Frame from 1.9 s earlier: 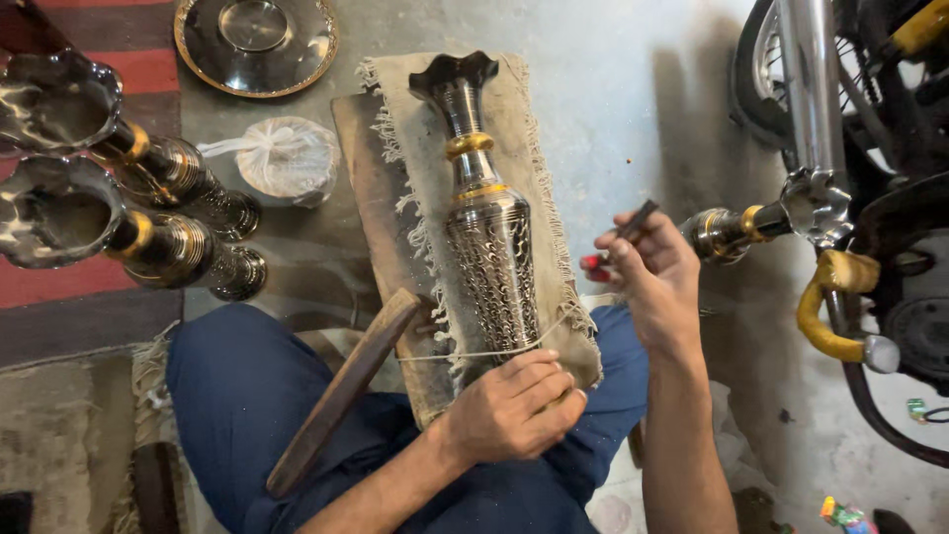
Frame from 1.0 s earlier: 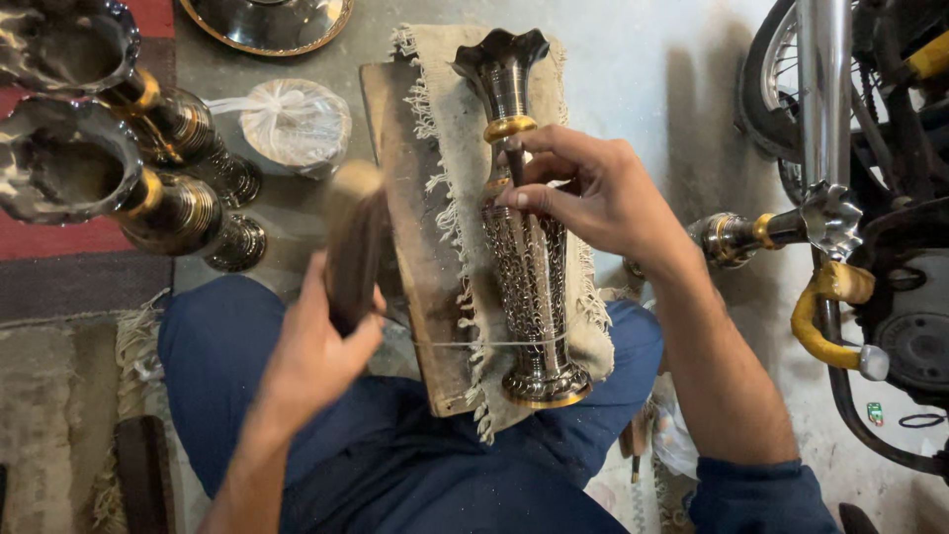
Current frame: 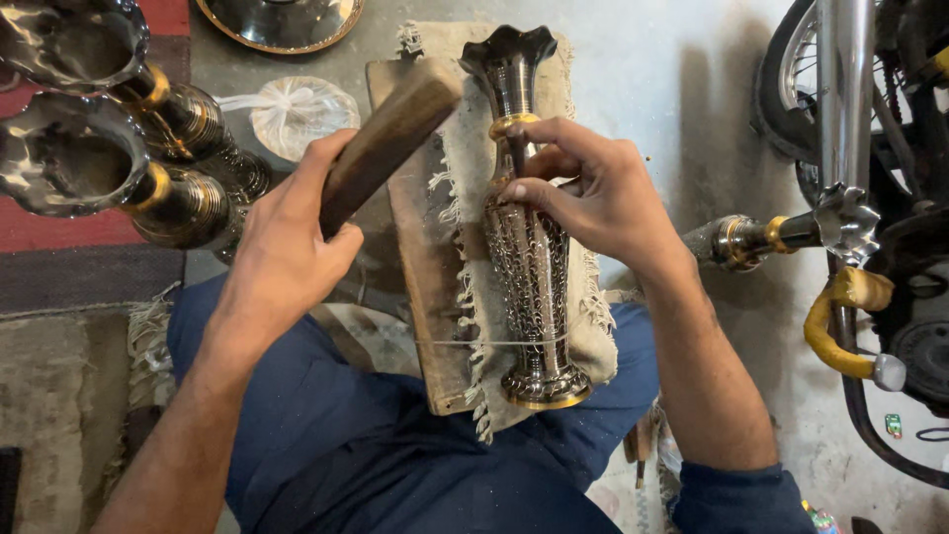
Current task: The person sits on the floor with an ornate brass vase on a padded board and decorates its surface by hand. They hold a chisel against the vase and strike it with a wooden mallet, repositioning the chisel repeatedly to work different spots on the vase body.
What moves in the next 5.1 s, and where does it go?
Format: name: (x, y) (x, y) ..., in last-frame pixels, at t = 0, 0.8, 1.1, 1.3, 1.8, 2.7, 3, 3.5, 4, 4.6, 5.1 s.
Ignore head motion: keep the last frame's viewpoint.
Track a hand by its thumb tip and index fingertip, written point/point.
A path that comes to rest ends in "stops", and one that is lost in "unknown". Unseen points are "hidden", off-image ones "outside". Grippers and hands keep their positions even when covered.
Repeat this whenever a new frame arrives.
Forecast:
wooden mallet stick: (356, 178) (362, 153) (367, 169) (369, 168) (358, 158) (366, 226) (398, 177) (340, 135) (417, 122) (393, 125) (417, 109)
small metal chisel: (516, 160) (513, 156) (513, 161) (512, 161) (510, 163) (554, 182) (547, 186) (545, 178) (545, 179) (540, 179) (537, 178)
left hand: (352, 224)/(344, 128) (357, 201)/(356, 97) (354, 208)/(377, 113) (353, 207)/(375, 114) (348, 198)/(362, 101) (411, 272)/(387, 198) (394, 235)/(389, 164) (339, 150)/(413, 81) (393, 167)/(432, 46) (371, 133)/(453, 61) (398, 161)/(435, 43)
right hand: (517, 188)/(516, 138) (519, 184)/(510, 132) (518, 182)/(511, 131) (519, 184)/(510, 133) (513, 190)/(500, 130) (545, 205)/(551, 152) (539, 207)/(548, 157) (535, 199)/(546, 147) (535, 200)/(552, 150) (529, 197)/(549, 148) (528, 201)/(541, 150)

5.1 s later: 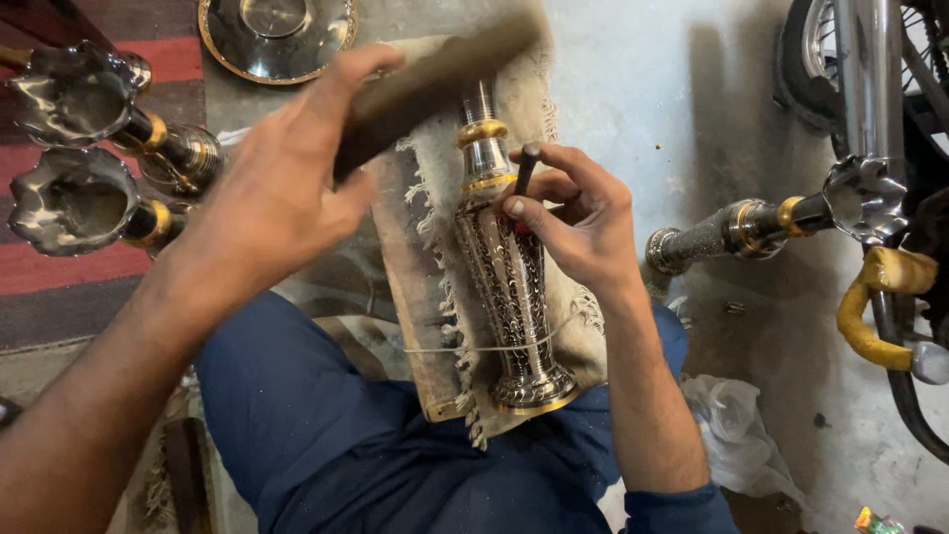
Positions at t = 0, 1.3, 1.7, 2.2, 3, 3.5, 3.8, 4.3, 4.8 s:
wooden mallet stick: (363, 131) (349, 205) (372, 246) (345, 159) (365, 125) (329, 123) (359, 121) (326, 110) (309, 101)
small metal chisel: (522, 181) (567, 160) (525, 168) (529, 162) (523, 164) (520, 163) (518, 165) (514, 166) (507, 163)
left hand: (370, 179)/(387, 64) (386, 261)/(356, 177) (421, 289)/(394, 218) (342, 191)/(347, 109) (357, 171)/(380, 63) (325, 145)/(393, 55) (358, 165)/(380, 40) (320, 136)/(387, 46) (315, 146)/(377, 45)
right hand: (515, 205)/(523, 153) (551, 179)/(568, 132) (518, 187)/(523, 143) (519, 180)/(533, 133) (515, 184)/(526, 136) (512, 187)/(522, 135) (512, 187)/(518, 140) (511, 188)/(513, 135) (503, 186)/(508, 134)

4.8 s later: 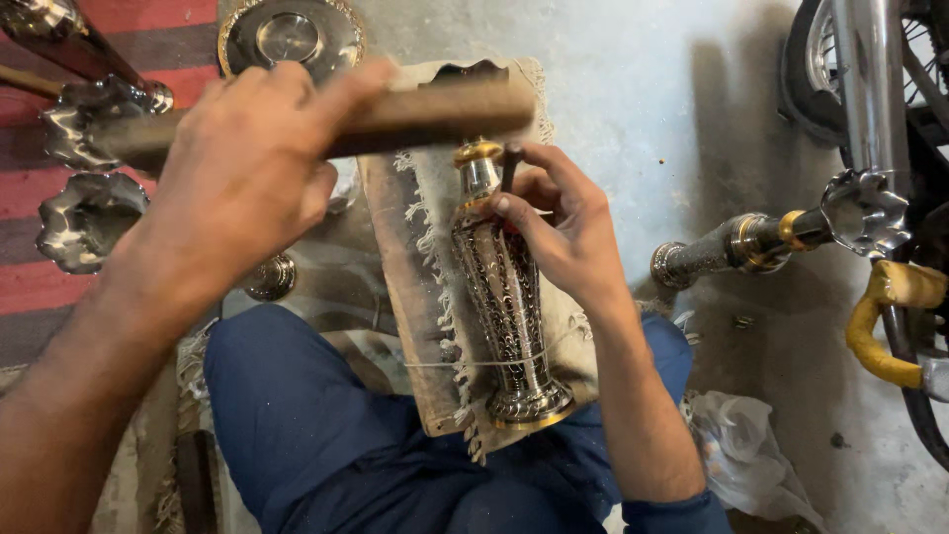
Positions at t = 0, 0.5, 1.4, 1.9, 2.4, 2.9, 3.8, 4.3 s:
wooden mallet stick: (314, 126) (336, 248) (352, 184) (346, 198) (335, 174) (340, 195) (294, 161) (320, 287)
small metal chisel: (506, 181) (499, 190) (495, 194) (493, 199) (491, 199) (492, 202) (481, 200) (481, 199)
left hand: (320, 168)/(377, 73) (387, 291)/(357, 228) (341, 243)/(351, 135) (342, 235)/(358, 137) (330, 233)/(365, 142) (335, 233)/(362, 135) (324, 223)/(316, 120) (388, 316)/(346, 258)
right hand: (502, 203)/(507, 153) (504, 216)/(495, 168) (497, 224)/(495, 170) (496, 226)/(491, 170) (498, 228)/(488, 169) (499, 228)/(488, 172) (490, 223)/(478, 175) (496, 227)/(470, 173)

